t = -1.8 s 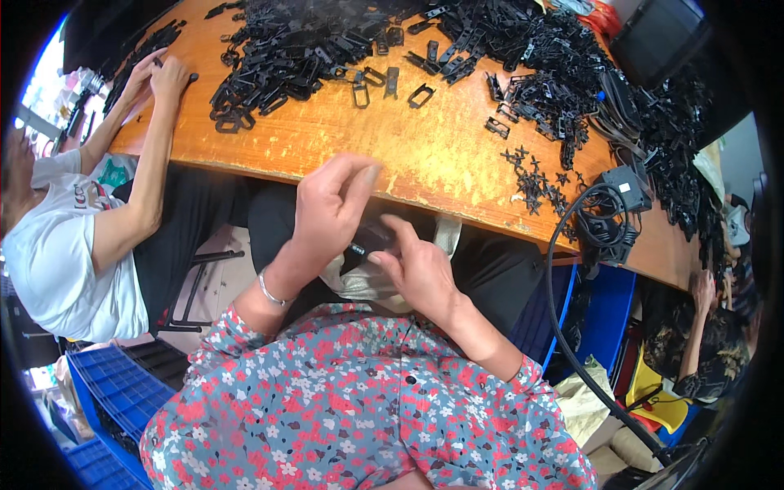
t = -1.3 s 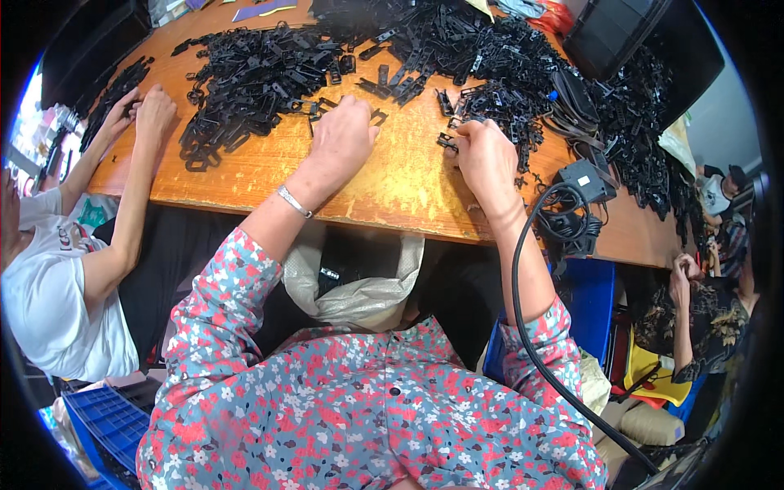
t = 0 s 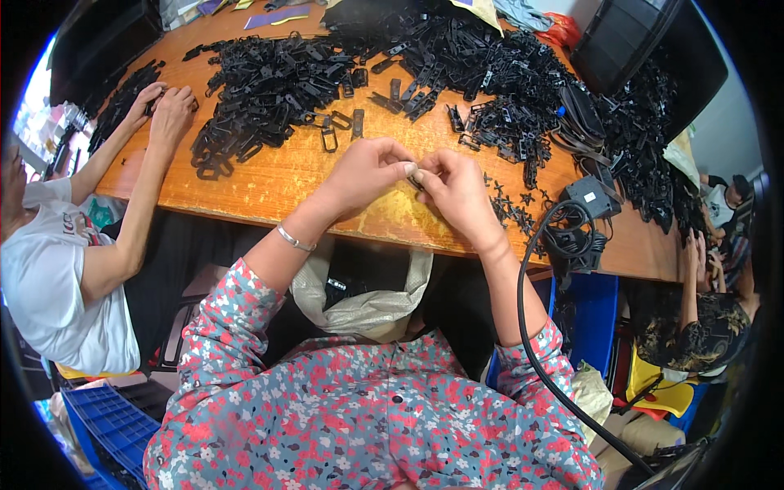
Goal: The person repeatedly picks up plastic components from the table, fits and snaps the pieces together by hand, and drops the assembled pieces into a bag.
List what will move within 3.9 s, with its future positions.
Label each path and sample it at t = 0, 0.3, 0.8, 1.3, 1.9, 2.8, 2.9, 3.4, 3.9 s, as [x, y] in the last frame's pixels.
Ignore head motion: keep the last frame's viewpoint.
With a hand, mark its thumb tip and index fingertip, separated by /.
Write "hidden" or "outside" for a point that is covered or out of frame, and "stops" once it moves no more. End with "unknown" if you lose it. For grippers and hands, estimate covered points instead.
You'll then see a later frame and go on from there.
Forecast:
black plastic buckle frame: [413, 174] [427, 187] [425, 210] [441, 193] [424, 202] [410, 216] [394, 229] [397, 258] [369, 267]
black plastic clip insert: [416, 176] [428, 187] [426, 210] [443, 194] [424, 203] hidden hidden hidden hidden
black plastic buckle lever: [383, 103] [383, 103] [393, 101] [416, 130] [415, 183] [405, 207] [389, 224] [394, 257] [369, 267]
left hand: [412, 171]/[414, 164] [426, 174]/[430, 169] [385, 105]/[391, 97] [415, 132]/[418, 115] [416, 202]/[420, 174] [387, 176]/[414, 179] [392, 147]/[441, 177] [396, 207]/[428, 223] [359, 207]/[377, 211]
right hand: [419, 172]/[423, 174] [439, 174]/[421, 184] [439, 201]/[417, 205] [449, 198]/[438, 187] [419, 215]/[427, 197] [403, 232]/[403, 216] [396, 237]/[386, 233] [382, 258]/[377, 252] [369, 277]/[360, 273]

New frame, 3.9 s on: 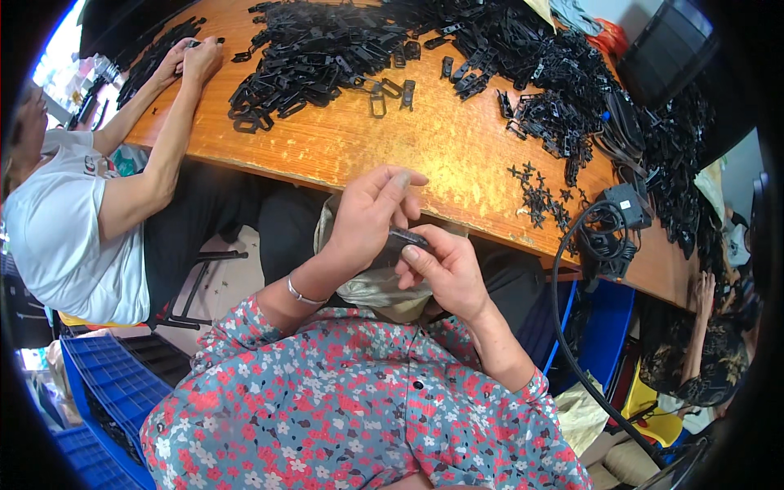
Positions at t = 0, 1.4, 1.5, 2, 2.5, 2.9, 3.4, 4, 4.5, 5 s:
black plastic buckle frame: [377, 104] [436, 154] [437, 153] [435, 151] [434, 153] [429, 147] [452, 179] [449, 192] [453, 189] [456, 183]
black plastic clip insert: [516, 129] [489, 152] [486, 158] [486, 149] [438, 151] [429, 147] [452, 179] [450, 192] [454, 189] [458, 183]
black plastic buckle lever: [407, 94] [407, 94] [407, 94] [407, 94] [407, 94] [407, 94] [407, 94] [399, 81] [438, 118] [450, 145]
left hand: [405, 175]/[422, 182] [433, 160]/[437, 148] [432, 161]/[438, 149] [429, 158]/[439, 131] [432, 161]/[443, 124] [433, 157]/[442, 123] [448, 163]/[450, 161] [421, 105]/[412, 96] [441, 127]/[432, 114] [453, 146]/[451, 139]
right hand: [405, 249]/[395, 244] [494, 142]/[487, 139] [491, 148]/[484, 144] [491, 147]/[497, 146] [447, 147]/[452, 144] [439, 146]/[440, 135] [469, 161]/[452, 167] [467, 182]/[445, 188] [470, 180]/[447, 184] [477, 181]/[453, 175]

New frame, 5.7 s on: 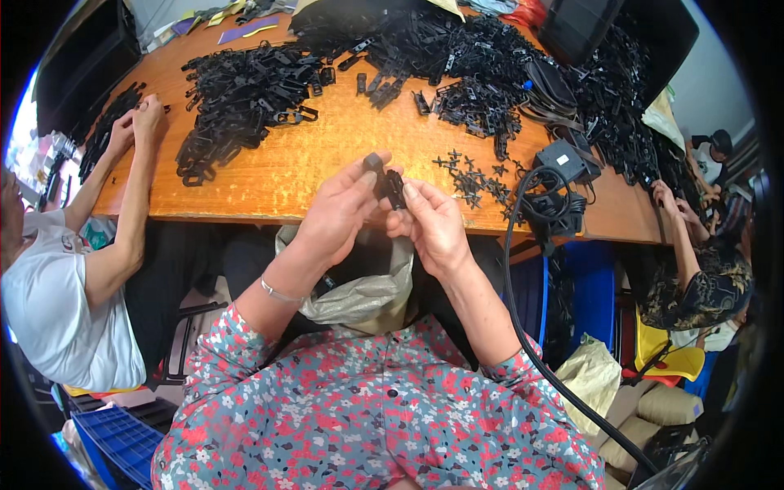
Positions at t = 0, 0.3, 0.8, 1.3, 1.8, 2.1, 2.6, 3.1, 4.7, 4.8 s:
black plastic buckle frame: [394, 190] [395, 193] [383, 193] [382, 198] [363, 212] [387, 242] [340, 237] [334, 271] hidden hidden
black plastic buckle lever: [376, 171] [370, 177] [368, 175] [376, 190] [353, 205] [381, 239] [342, 236] [334, 270] hidden hidden
left hand: [372, 174]/[383, 158] [367, 174]/[377, 166] [370, 188]/[368, 162] [377, 206]/[380, 177] [348, 133]/[400, 155] [388, 190]/[433, 216] [326, 184]/[344, 192] [325, 226]/[338, 233] [343, 260]/[343, 255] [342, 257]/[343, 252]
right hand: [412, 186]/[392, 186] [410, 189]/[393, 189] [384, 201]/[386, 188] [376, 214]/[397, 190] [360, 224]/[354, 222] [368, 250]/[363, 235] [336, 257]/[332, 250] [336, 277]/[345, 284] [412, 151]/[415, 140] [413, 153]/[416, 143]

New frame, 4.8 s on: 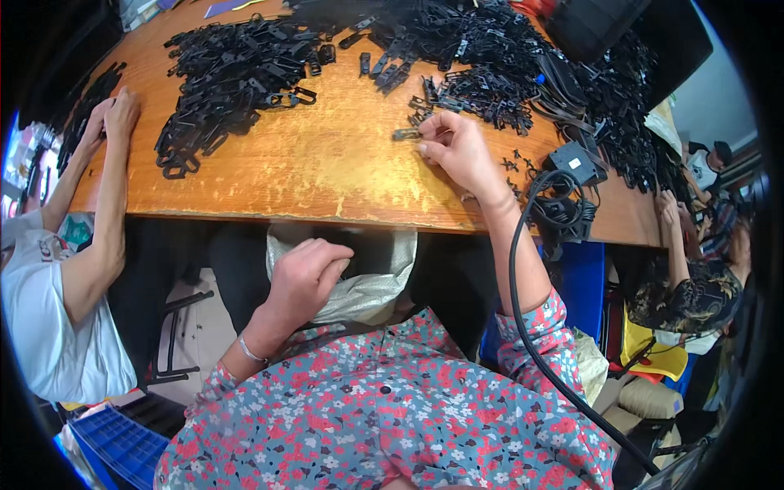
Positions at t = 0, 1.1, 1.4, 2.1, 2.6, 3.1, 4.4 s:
black plastic buckle frame: [304, 96] [333, 115] [355, 151] [350, 156] [352, 149] [389, 168] [387, 184]
black plastic clip insert: [405, 134] [398, 159] [400, 161] [353, 153] [353, 149] [389, 168] [387, 184]
black plastic buckle lever: [365, 64] [365, 64] [365, 64] [365, 64] [365, 64] [365, 64] [357, 146]
left hand: [343, 260]/[343, 255] [325, 120]/[323, 111] [356, 159]/[353, 142] [343, 163]/[344, 127] [347, 154]/[340, 133] [383, 149]/[386, 149] [368, 148]/[358, 130]
right hand: [419, 145]/[423, 133] [408, 169]/[417, 162] [409, 164]/[416, 156] [365, 146]/[372, 144] [363, 151]/[368, 144] [404, 158]/[382, 167] [405, 183]/[380, 182]

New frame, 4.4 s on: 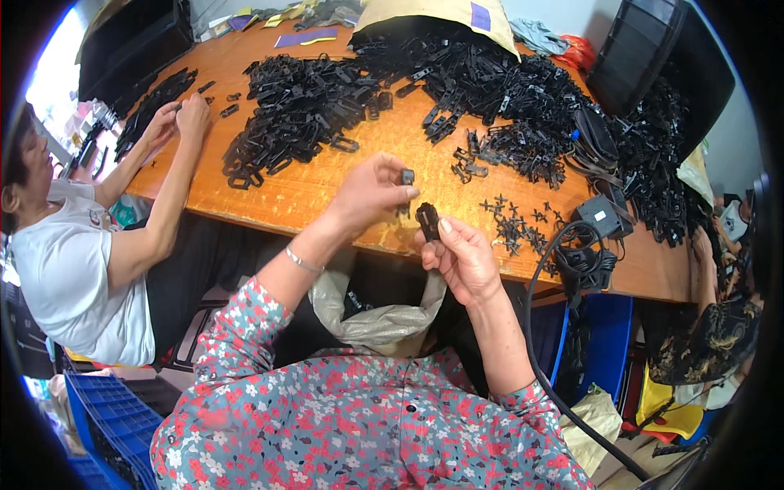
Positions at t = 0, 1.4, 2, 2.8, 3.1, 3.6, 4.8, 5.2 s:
black plastic buckle frame: [428, 222] [414, 236] [397, 256] [371, 272] [367, 289] hidden hidden hidden
black plastic clip insert: [428, 222] [414, 236] hidden hidden hidden hidden hidden hidden
black plastic buckle lever: [405, 186] [405, 219] [388, 248] [370, 272] [366, 289] hidden hidden hidden
black plastic buckle frame: [344, 145] [344, 145] [344, 145] [344, 145] [344, 145] [348, 146] [414, 184] [413, 194]
black plastic clip insert: hidden hidden hidden hidden hidden [469, 174] [415, 182] [414, 192]
left hand: [415, 189]/[408, 172] [410, 235]/[412, 200] [385, 210]/[411, 214] [371, 212]/[387, 210] [375, 229]/[390, 227] [343, 157]/[351, 143] [400, 180]/[413, 167] [412, 204]/[420, 183]
right hand: [443, 223]/[422, 220] [410, 245]/[425, 231] [395, 265]/[392, 256] [380, 281]/[372, 278] [379, 293]/[372, 297] [475, 182]/[476, 178] [421, 185]/[426, 180] [419, 201]/[427, 199]

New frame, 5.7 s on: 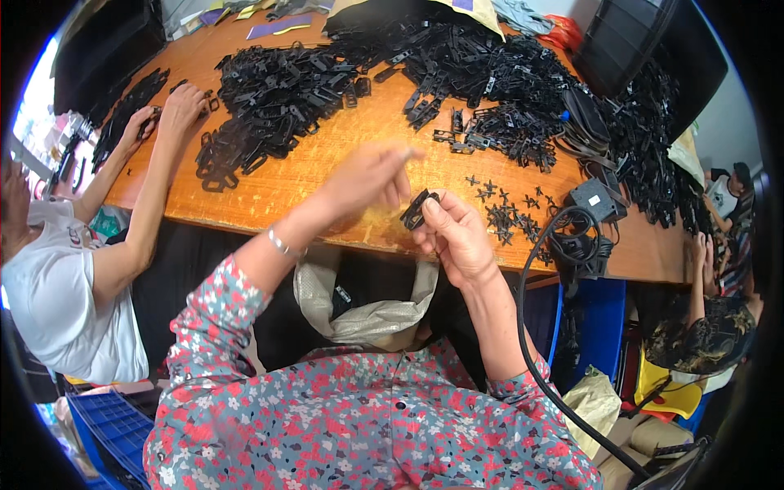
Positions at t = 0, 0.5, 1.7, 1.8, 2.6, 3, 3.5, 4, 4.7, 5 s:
black plastic buckle frame: [419, 209] [408, 225] [391, 219] [393, 218] [372, 252] [374, 261] [357, 280] hidden hidden hidden
black plastic clip insert: [419, 209] [407, 226] [393, 217] [395, 217] hidden hidden hidden hidden hidden hidden
black plastic buckle lever: hidden [431, 108] [387, 199] [390, 200] [372, 248] [375, 257] [360, 279] hidden hidden hidden
bunch of black plastic buckle frames: hidden hidden hidden hidden hidden hidden [260, 142] [281, 122] [368, 164] [372, 163]
left hand: [414, 162]/[429, 168] [426, 116]/[422, 109] [391, 223]/[393, 189] [391, 225]/[393, 191] [378, 192]/[422, 218] [363, 201]/[397, 215] [350, 213]/[371, 221] [302, 149]/[295, 113] [347, 168]/[353, 150] [367, 177]/[365, 158]
right hand: [429, 200]/[417, 209] [409, 220]/[402, 222] [391, 229]/[410, 215] [390, 229]/[410, 214] [369, 258]/[365, 251] [361, 266]/[357, 257] [364, 289]/[359, 288] [367, 313]/[365, 291] [473, 154]/[475, 146] [472, 158]/[471, 148]

